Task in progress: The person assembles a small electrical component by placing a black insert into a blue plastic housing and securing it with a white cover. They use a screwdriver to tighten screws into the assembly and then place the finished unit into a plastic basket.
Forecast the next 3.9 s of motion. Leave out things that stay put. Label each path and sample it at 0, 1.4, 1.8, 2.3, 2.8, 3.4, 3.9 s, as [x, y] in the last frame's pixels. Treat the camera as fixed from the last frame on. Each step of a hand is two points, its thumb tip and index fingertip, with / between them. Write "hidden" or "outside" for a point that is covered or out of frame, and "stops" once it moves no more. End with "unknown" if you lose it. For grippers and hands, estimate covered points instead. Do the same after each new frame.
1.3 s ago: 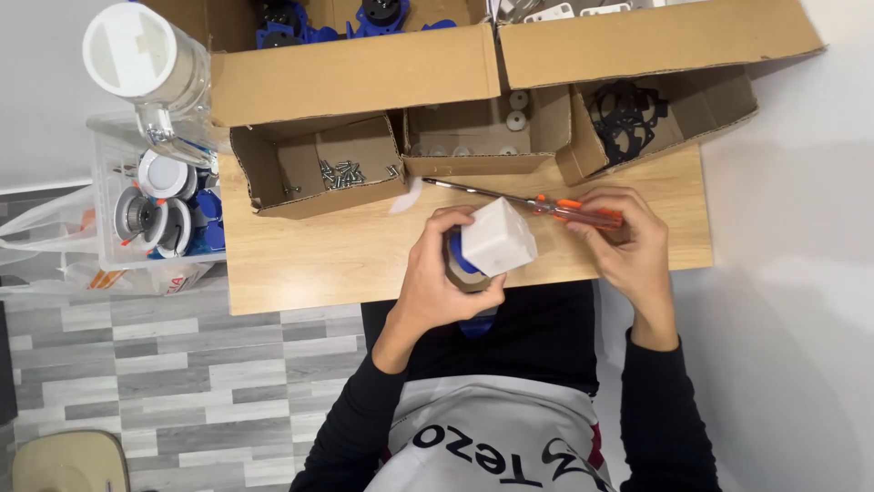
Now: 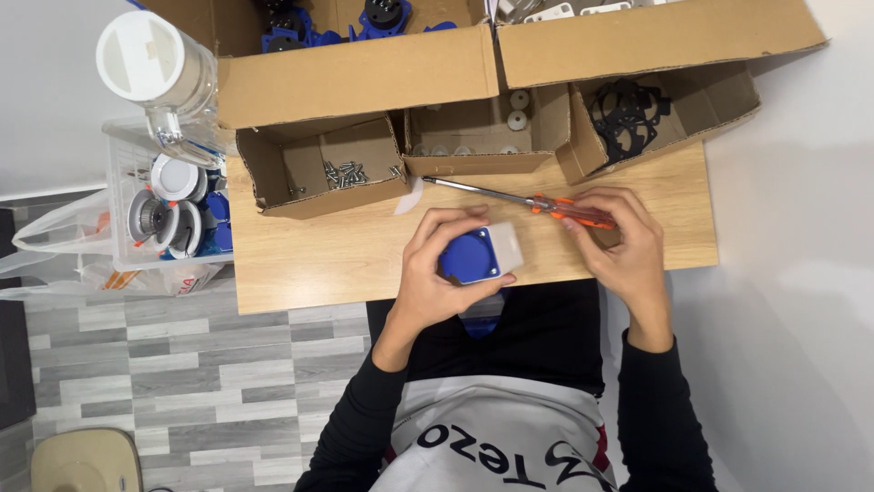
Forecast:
assembled blue and white socket: [479, 254] [474, 246] [485, 245] [483, 247] [472, 247] [471, 249] [461, 250]
left hand: [514, 277]/[486, 218] [489, 264]/[471, 207] [501, 270]/[464, 223] [499, 271]/[478, 217] [492, 266]/[467, 210] [490, 271]/[467, 214] [481, 277]/[448, 210]

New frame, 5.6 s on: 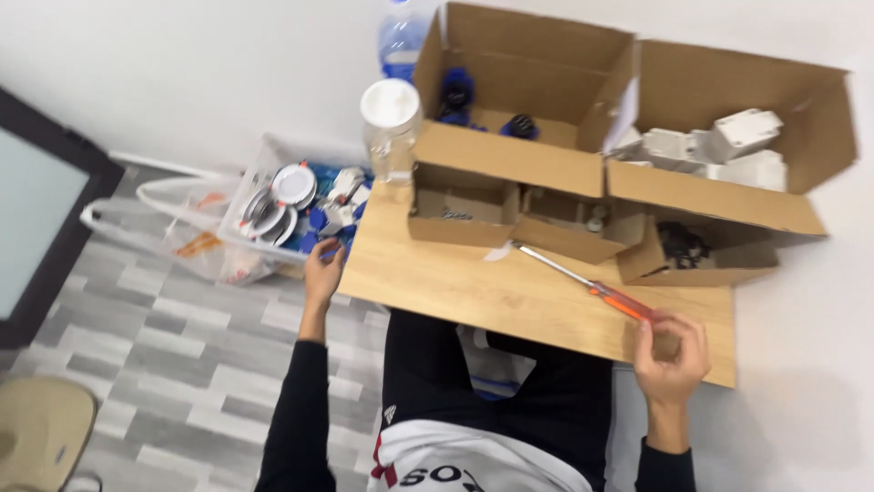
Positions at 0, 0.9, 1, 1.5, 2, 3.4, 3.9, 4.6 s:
assembled blue and white socket: [329, 250] [313, 239] stops
blue socket cover with black core: [519, 128] [519, 128] [519, 128] [519, 128] [526, 127] [557, 237] [552, 307] [543, 307]
left hand: [342, 248]/[337, 240] [329, 351]/[326, 380] [349, 333]/[341, 365] [547, 179]/[537, 181] [546, 111]/[523, 104] [592, 270]/[602, 209] [576, 325]/[572, 290] [559, 315]/[554, 285]
right hand: [649, 318]/[654, 329] [664, 428]/[661, 464] [675, 405]/[668, 439] [725, 291]/[714, 311] [725, 283]/[716, 311] [678, 232]/[676, 229] [694, 250]/[694, 247] [713, 273]/[714, 264]

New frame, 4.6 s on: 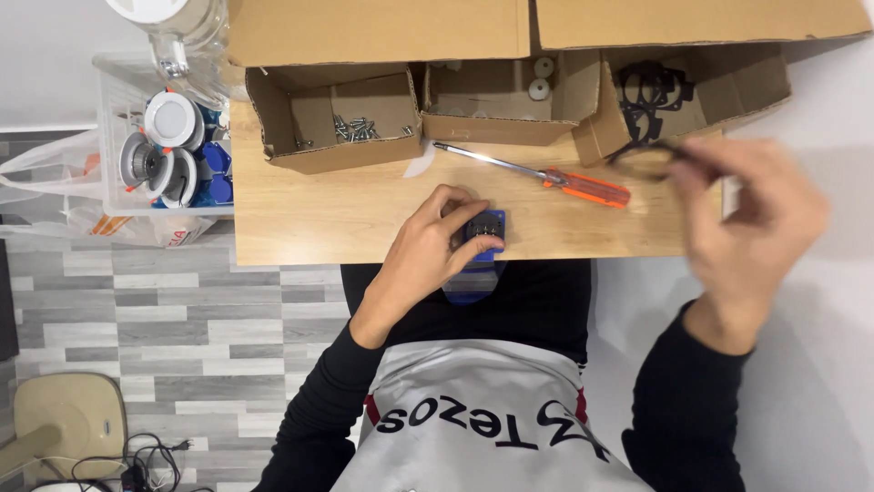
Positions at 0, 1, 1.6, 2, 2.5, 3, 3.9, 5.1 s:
blue socket cover with black core: [485, 230] [481, 226] [482, 227] [481, 226] [482, 225] [482, 229] [486, 235] [442, 229]
black gasket: [647, 160] [486, 229] [484, 225] [483, 224] [484, 222] [484, 228] [485, 232] [446, 226]
white plastic housing: outside outside outside outside outside outside outside [690, 81]
left hand: [499, 245]/[489, 206] [463, 238]/[473, 239] [464, 235]/[472, 235] [462, 233]/[473, 235] [467, 236]/[473, 236] [458, 239]/[471, 245] [492, 273]/[485, 201] [458, 258]/[434, 196]
right hand: [685, 156]/[687, 146] [499, 235]/[499, 235] [500, 229]/[500, 230] [499, 228]/[498, 229] [497, 227]/[497, 225] [501, 235]/[495, 236] [613, 126]/[622, 109] [687, 121]/[734, 31]

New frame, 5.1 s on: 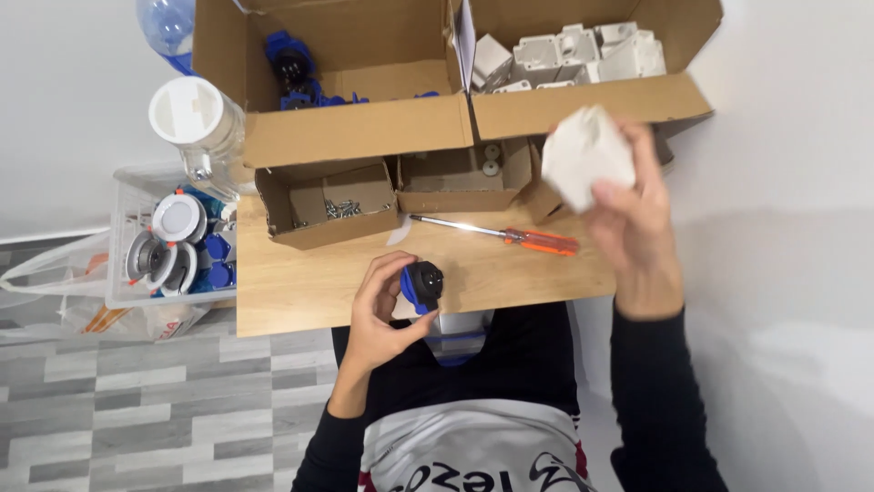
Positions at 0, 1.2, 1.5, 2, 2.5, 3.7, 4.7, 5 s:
blue socket cover with black core: [422, 286] [451, 285] [467, 286] stops
white plastic housing: [589, 157] [479, 283] [474, 285] [468, 284] [465, 282] [460, 293] stops
left hand: [438, 311]/[413, 260] [462, 306]/[446, 263] [477, 308]/[470, 262] [478, 310]/[470, 267] [475, 313]/[467, 269] [472, 318]/[465, 275] stops
right hand: [592, 184]/[612, 123] [463, 311]/[470, 258] [465, 314]/[471, 259] [465, 311]/[469, 257] [482, 309]/[470, 258] [438, 200]/[443, 185] [421, 157]/[483, 203] [441, 176]/[451, 176]

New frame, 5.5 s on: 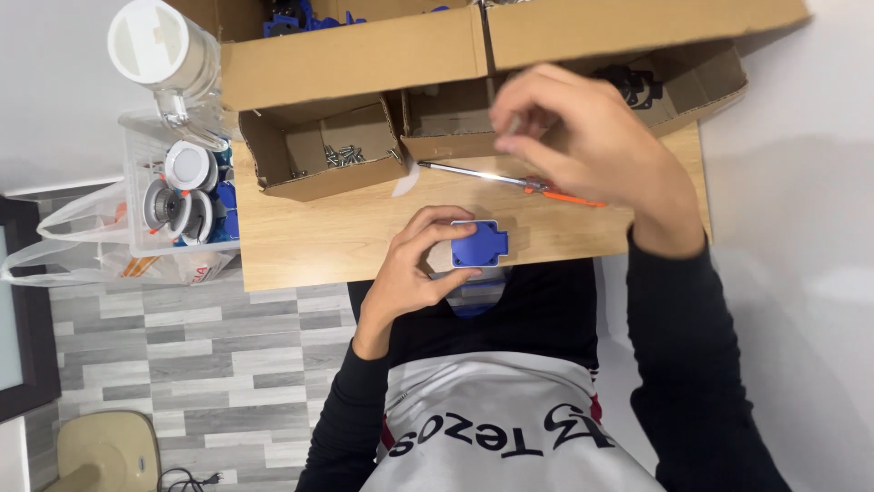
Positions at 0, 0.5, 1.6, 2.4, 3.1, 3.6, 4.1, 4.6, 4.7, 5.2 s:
orange-handled screwdriver: [520, 182] [520, 182] [520, 182] [520, 182] [523, 183] [566, 207] [466, 150] [384, 122] [389, 125] [423, 118]
blue socket cover with black core: [478, 245] [478, 243] [474, 251] [499, 282] [489, 256] [487, 253] [477, 241] [467, 227] [466, 226] [476, 226]
white plastic housing: [472, 247] [471, 248] [477, 255] [492, 252] [465, 259] [478, 258] [480, 254] [482, 253] [481, 253] [481, 245]
small white round plug: [511, 130] [531, 240] [510, 246] hidden hidden hidden hidden hidden hidden hidden
left hand: [482, 270]/[476, 230] [479, 270]/[472, 211] [478, 272]/[464, 224] [493, 286]/[491, 265] [487, 275]/[474, 234] [482, 275]/[470, 231] [465, 260]/[456, 214] [444, 238]/[443, 195] [444, 235]/[444, 194] [463, 250]/[450, 196]
right hand: [499, 145]/[500, 130] [532, 259]/[533, 231] [514, 252]/[512, 235] [532, 232]/[519, 264] [566, 205]/[577, 181] [661, 220]/[684, 194] [569, 182]/[578, 130] [449, 145]/[447, 93] [451, 149]/[457, 94] [518, 153]/[517, 87]

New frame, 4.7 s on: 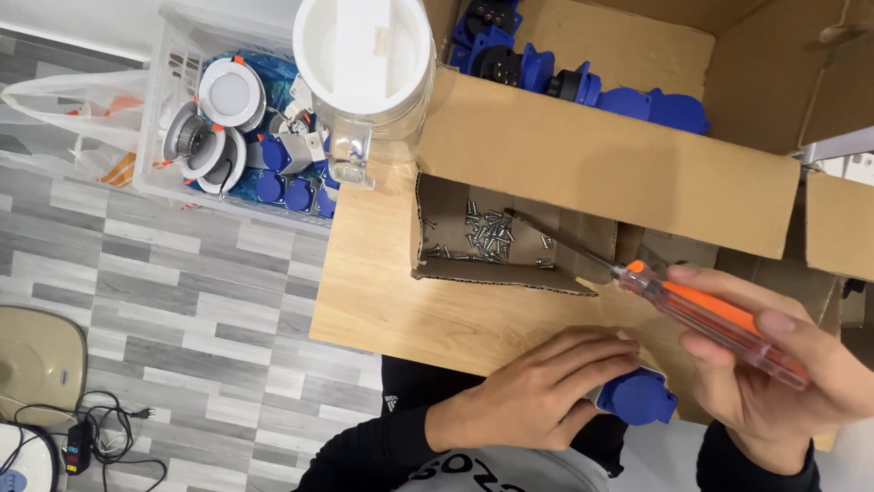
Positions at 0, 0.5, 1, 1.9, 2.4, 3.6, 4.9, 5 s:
orange-handled screwdriver: [625, 275] [742, 347] outside outside outside outside outside outside
blue socket cover with black core: [639, 398] [639, 391] [644, 399] [644, 399] [644, 399] [643, 415] stops
white plastic housing: [606, 392] [597, 372] [599, 355] [599, 355] [599, 355] [591, 376] stops
small metal screw: hidden [552, 230] [602, 351] [642, 445] [680, 467] outside outside outside
left hand: [608, 397]/[636, 360] [611, 409]/[638, 361] [593, 421]/[601, 380] [618, 413]/[631, 413] [646, 422]/[666, 428] [644, 451]/[682, 417] [646, 456]/[684, 418] [648, 458]/[685, 419]
right hand: [692, 336]/[772, 311] [847, 443]/outside outside outside outside outside outside outside

